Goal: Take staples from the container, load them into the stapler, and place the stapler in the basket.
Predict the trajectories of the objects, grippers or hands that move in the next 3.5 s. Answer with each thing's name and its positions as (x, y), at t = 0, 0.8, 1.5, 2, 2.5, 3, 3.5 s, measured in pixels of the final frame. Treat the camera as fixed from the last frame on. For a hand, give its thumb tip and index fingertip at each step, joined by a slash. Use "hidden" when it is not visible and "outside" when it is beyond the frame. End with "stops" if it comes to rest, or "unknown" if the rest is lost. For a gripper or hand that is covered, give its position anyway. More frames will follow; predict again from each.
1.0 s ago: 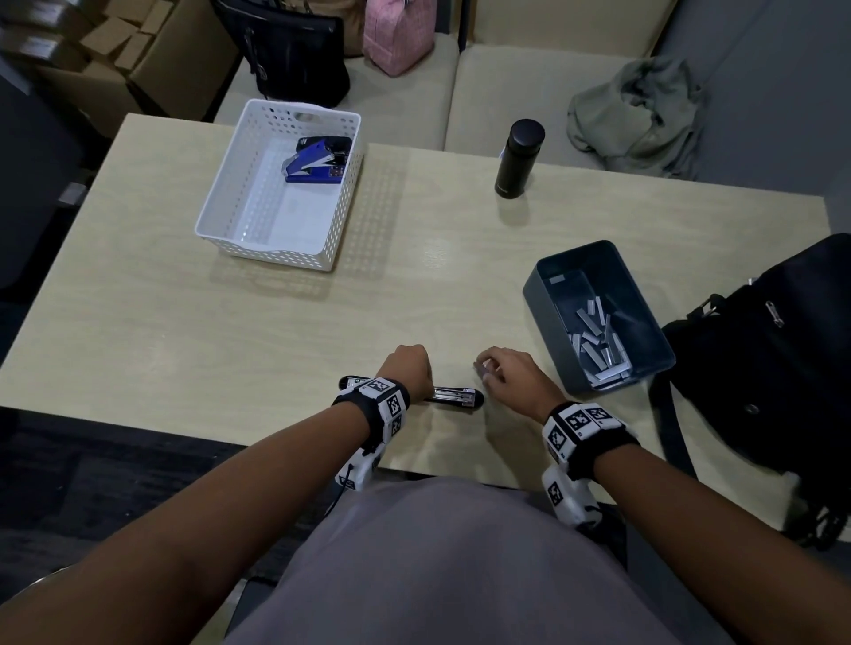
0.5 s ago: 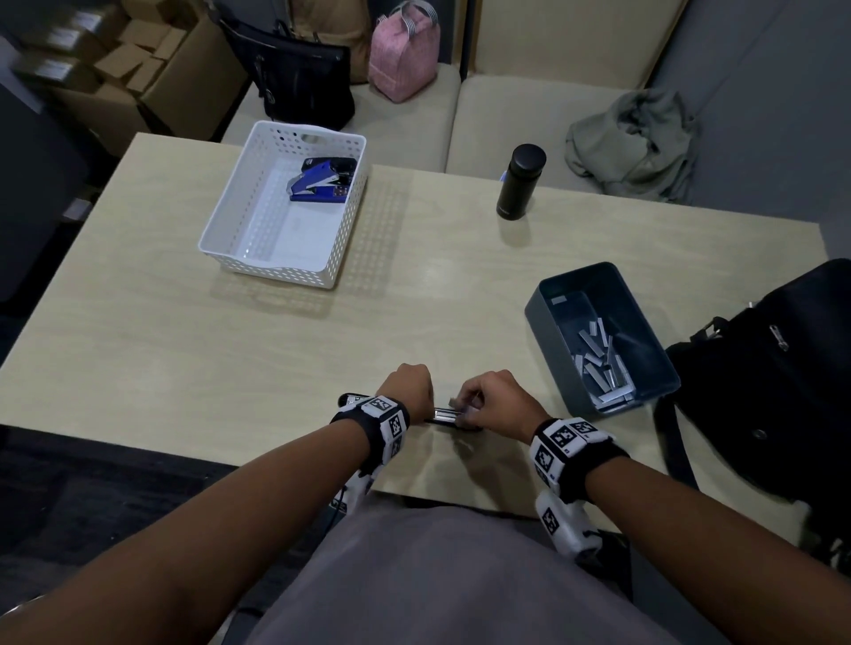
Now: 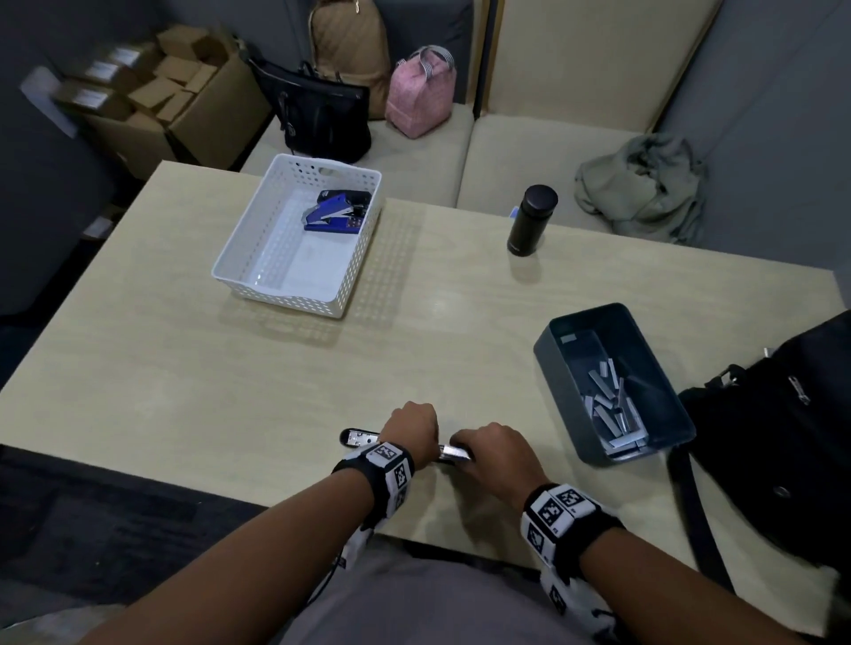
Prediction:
black and silver stapler: (441, 452) (442, 452) (442, 452) (443, 453) (429, 441) (467, 436) (441, 384)
left hand: (439, 445)/(431, 440) (436, 445)/(433, 440) (434, 446)/(431, 441) (442, 448)/(427, 439) (381, 453)/(381, 428) (456, 437)/(450, 412) (418, 383)/(429, 365)
right hand: (457, 455)/(456, 447) (464, 460)/(463, 459) (463, 456)/(461, 456) (469, 456)/(465, 454) (469, 451)/(473, 442) (482, 462)/(475, 434) (435, 414)/(441, 386)

